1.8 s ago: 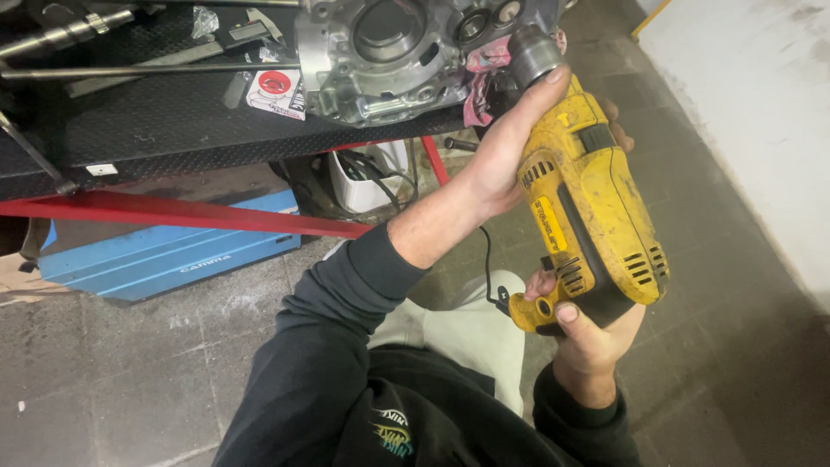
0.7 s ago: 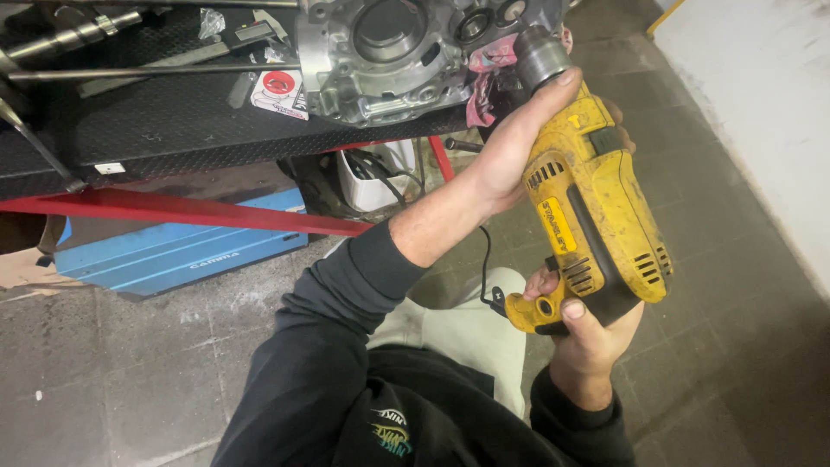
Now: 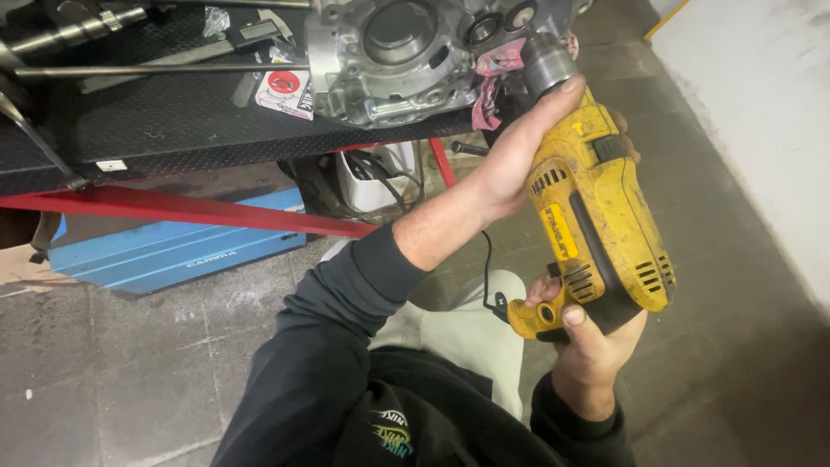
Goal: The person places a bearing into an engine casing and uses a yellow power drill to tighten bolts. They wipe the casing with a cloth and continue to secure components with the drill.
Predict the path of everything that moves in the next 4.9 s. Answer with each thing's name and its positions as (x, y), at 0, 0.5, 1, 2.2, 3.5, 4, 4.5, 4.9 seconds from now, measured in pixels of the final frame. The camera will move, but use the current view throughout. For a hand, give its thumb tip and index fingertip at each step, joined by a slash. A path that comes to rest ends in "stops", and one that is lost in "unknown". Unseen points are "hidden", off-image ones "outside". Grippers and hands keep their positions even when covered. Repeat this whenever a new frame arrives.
right hand: (571, 306)/(569, 275) (575, 305)/(568, 276) (565, 308)/(568, 277) (576, 309)/(572, 277) (590, 315)/(583, 273) (586, 317)/(581, 271) (577, 317)/(575, 269) (579, 316)/(577, 264)

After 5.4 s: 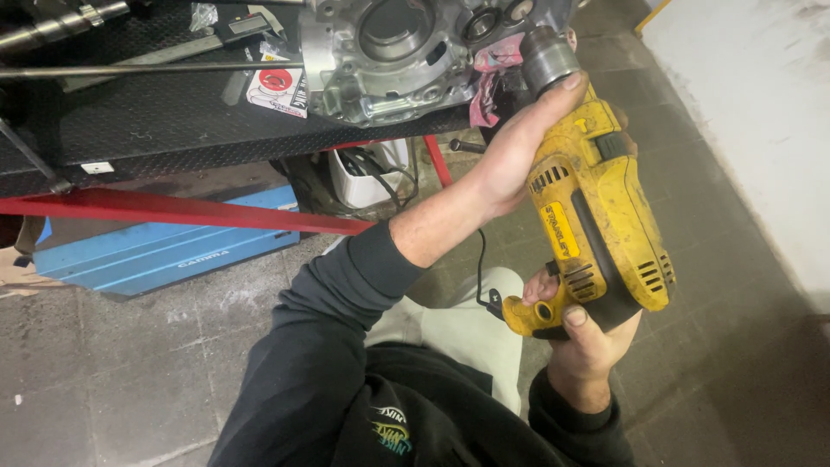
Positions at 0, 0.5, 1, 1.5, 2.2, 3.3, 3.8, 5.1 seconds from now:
yellow power drill: (599, 213) (591, 210) (593, 214) (595, 209) (598, 205) (600, 203) (603, 202) (341, 348)
left hand: (567, 82)/(621, 123) (564, 78)/(617, 123) (567, 80)/(620, 124) (566, 78)/(619, 121) (561, 77)/(614, 118) (559, 78)/(614, 112) (560, 78)/(616, 112) (284, 340)/(315, 326)
right hand: (573, 310)/(569, 265) (565, 309)/(563, 273) (564, 305)/(563, 271) (568, 303)/(567, 265) (576, 304)/(566, 271) (582, 307)/(574, 260) (586, 310)/(571, 269) (605, 100)/(612, 81)

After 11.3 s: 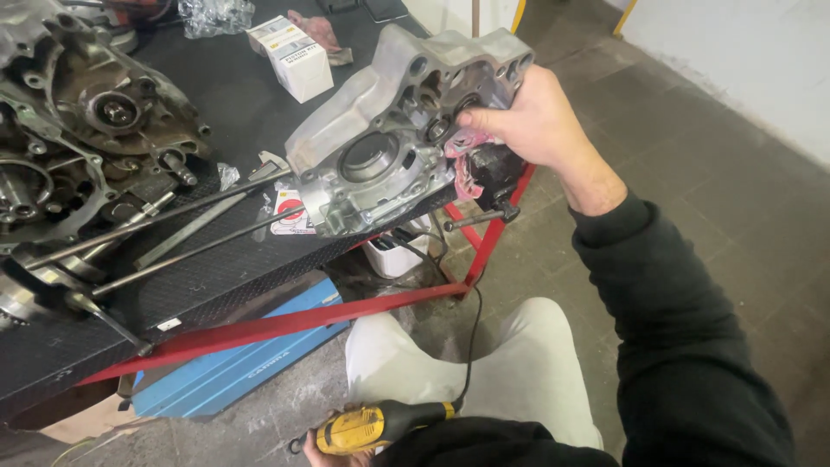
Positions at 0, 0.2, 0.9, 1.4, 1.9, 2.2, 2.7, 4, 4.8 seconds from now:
yellow power drill: (359, 428) (356, 427) (357, 434) (357, 428) (361, 436) (358, 435) (357, 433) (353, 444) (347, 449)
silver engine casing half: (402, 127) (401, 124) (397, 130) (391, 127) (392, 135) (394, 133) (388, 123) (373, 156) (373, 156)
left hand: (308, 431)/(334, 411) (308, 429)/(335, 409) (308, 435)/(336, 413) (308, 431)/(335, 411) (310, 435)/(337, 414) (310, 435)/(337, 414) (308, 433)/(335, 412) (304, 441)/(330, 423) (298, 447)/(326, 428)
right hand: (460, 121)/(459, 84) (459, 121)/(464, 84) (456, 123)/(458, 89) (461, 105)/(459, 81) (458, 114)/(453, 86) (455, 126)/(455, 95) (460, 105)/(459, 85) (402, 163)/(442, 130) (399, 167)/(437, 149)

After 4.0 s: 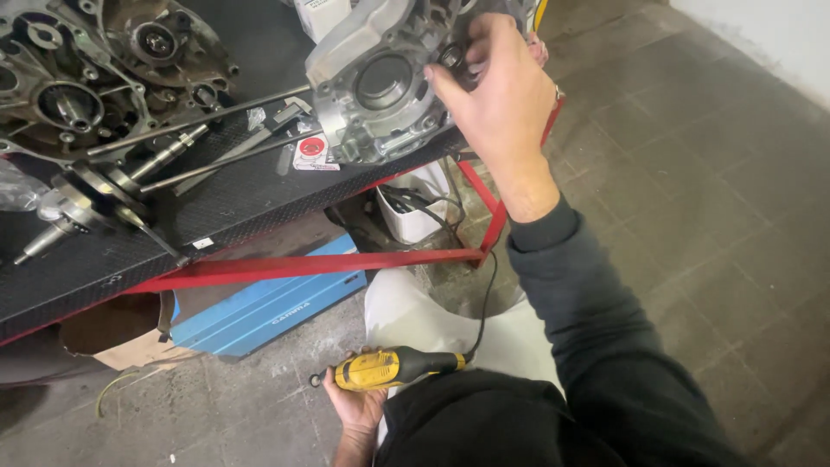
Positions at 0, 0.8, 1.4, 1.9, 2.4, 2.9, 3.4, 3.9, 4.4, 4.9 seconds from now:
yellow power drill: (373, 370) (368, 373) (379, 379) (368, 412) (364, 424) (364, 395) (417, 394) (469, 392) stops
silver engine casing half: (409, 58) (409, 58) (409, 58) (409, 58) (409, 58) (409, 58) (409, 58) (409, 58) (423, 63) (442, 55)
left hand: (328, 367)/(352, 353) (323, 373)/(348, 358) (325, 383)/(356, 365) (325, 415)/(353, 422) (336, 447)/(330, 442) (341, 419)/(337, 404) (397, 421)/(376, 420) (377, 367)/(360, 345) (509, 179)/(522, 132) (527, 174)/(506, 65)
right hand: (431, 74)/(470, 36) (428, 76)/(465, 54) (459, 117)/(468, 79) (457, 324)/(434, 300) (439, 408)/(417, 386) (423, 381)/(415, 359) (469, 380)/(451, 340) (617, 147)/(594, 119) (496, 42)/(487, 40) (504, 37)/(487, 19)

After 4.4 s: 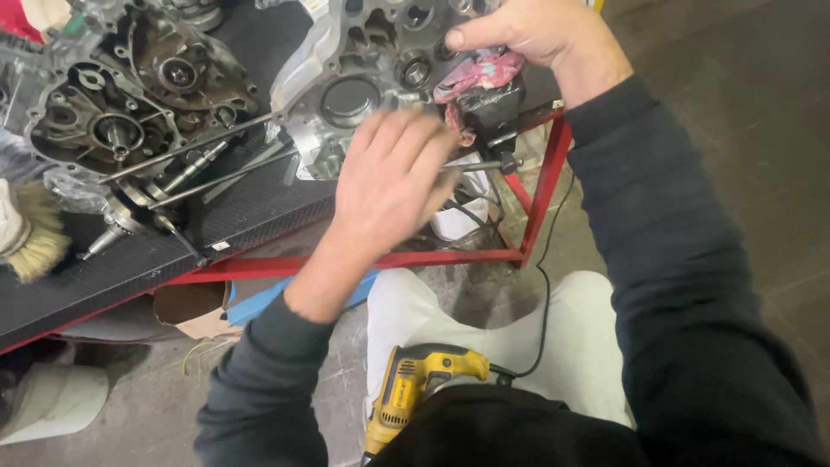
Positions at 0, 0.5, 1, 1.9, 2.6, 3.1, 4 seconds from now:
silver engine casing half: (381, 67) (387, 59) (379, 62) (379, 60) (380, 64) (383, 73) (368, 93)
left hand: (453, 177)/(451, 131) (485, 172)/(451, 64) (483, 169)/(448, 58) (485, 166)/(446, 58) (477, 186)/(443, 79) (461, 200)/(434, 93) (361, 51)/(371, 60)
right hand: (455, 39)/(451, 38) (459, 34)/(448, 17) (462, 33)/(454, 34) (455, 32)/(447, 35) (466, 41)/(460, 41) (501, 15)/(479, 10) (418, 118)/outside

